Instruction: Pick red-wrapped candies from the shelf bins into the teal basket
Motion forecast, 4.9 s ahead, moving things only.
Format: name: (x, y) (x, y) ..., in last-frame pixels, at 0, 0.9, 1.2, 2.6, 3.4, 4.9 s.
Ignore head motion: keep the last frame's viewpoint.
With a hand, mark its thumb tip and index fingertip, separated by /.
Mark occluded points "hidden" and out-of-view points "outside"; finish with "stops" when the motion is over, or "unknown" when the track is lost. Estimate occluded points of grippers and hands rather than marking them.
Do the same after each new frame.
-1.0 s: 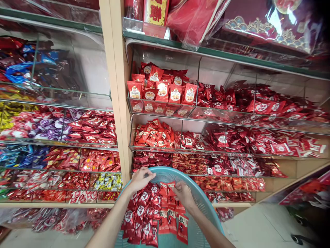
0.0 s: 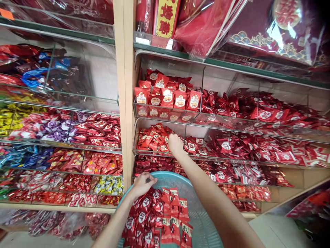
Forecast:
teal plastic basket: (170, 220) (171, 225) (171, 226) (172, 222) (171, 228) (170, 222)
red candy packet with cream label: hidden (181, 186) (184, 198) (183, 201) stops
right hand: (172, 139)/(170, 139) (184, 183)/(185, 187) (189, 203)/(187, 210) unknown

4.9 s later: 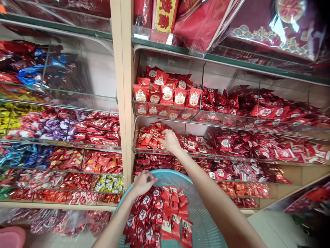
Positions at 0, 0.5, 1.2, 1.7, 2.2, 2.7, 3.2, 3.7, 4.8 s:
teal plastic basket: (170, 219) (170, 219) (172, 225) (171, 226) (172, 225) (172, 225) (171, 227) (171, 227) (171, 220)
red candy packet with cream label: (161, 136) (160, 137) (177, 208) (175, 215) (176, 220) (176, 226) stops
right hand: (160, 139)/(162, 135) (160, 140)/(163, 135) (180, 214)/(180, 207) (177, 220)/(177, 214) unknown

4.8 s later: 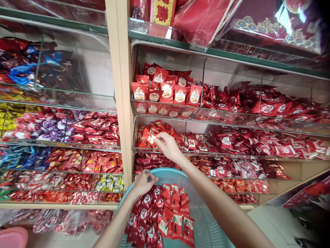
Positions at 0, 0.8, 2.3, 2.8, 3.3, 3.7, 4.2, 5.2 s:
teal plastic basket: (172, 218) (174, 224) (173, 220) (174, 221) (172, 220) (172, 220) (172, 221) (157, 229)
red candy packet with cream label: (152, 139) (199, 230) (194, 229) stops
red candy packet with cream label: hidden hidden (151, 136) (166, 166) (168, 187) (169, 190) stops
left hand: (157, 178)/(155, 181) (158, 178)/(155, 181) (157, 178)/(154, 181) (157, 178)/(155, 181) (157, 178)/(155, 181) (157, 178)/(154, 181) (157, 178)/(155, 182) (147, 186)/(144, 190)
right hand: (154, 139)/(156, 143) (196, 217)/(195, 218) (155, 146)/(147, 139) (166, 175)/(165, 162) (175, 189)/(165, 185) (176, 196)/(167, 183) (177, 197)/(171, 189) (185, 189)/(183, 185)

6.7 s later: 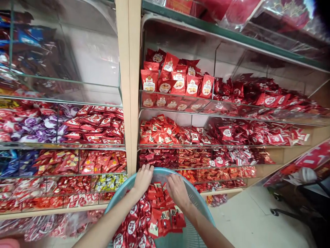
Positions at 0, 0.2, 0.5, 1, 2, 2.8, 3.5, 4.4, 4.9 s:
red candy packet with cream label: hidden hidden hidden hidden (172, 136) (173, 183) (163, 190) stops
left hand: (151, 171)/(153, 168) (150, 172)/(153, 168) (151, 174)/(153, 167) (150, 177)/(152, 167) (144, 172)/(148, 168) stops
right hand: (169, 183)/(166, 179) (168, 190)/(169, 187) unknown

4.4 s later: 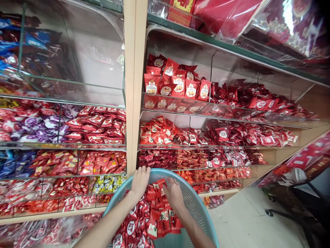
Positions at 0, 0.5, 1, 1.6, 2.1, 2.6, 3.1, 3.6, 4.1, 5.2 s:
red candy packet with cream label: hidden (167, 139) (168, 139) (170, 138) (160, 184) (164, 188) stops
red candy packet with cream label: hidden hidden hidden hidden hidden hidden hidden (163, 139) (164, 139) (166, 207)
right hand: (165, 184)/(165, 178) (168, 138)/(170, 135) unknown

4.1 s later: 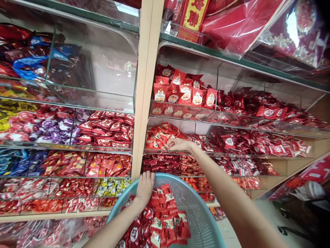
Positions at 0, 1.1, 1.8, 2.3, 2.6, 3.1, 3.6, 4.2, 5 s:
teal plastic basket: (164, 222) (164, 232) stops
red candy packet with cream label: (170, 144) (171, 214) hidden hidden hidden hidden (172, 220) stops
red candy packet with cream label: (156, 236) (156, 236) (156, 236) (156, 236) (156, 236) (156, 236) (156, 242) outside (162, 232)
right hand: (169, 152)/(168, 148) (170, 219)/(172, 212) (158, 227)/(161, 210) (159, 235)/(160, 216) (161, 242)/(160, 221) (167, 232)/(161, 213) outside outside (166, 228)/(169, 240)

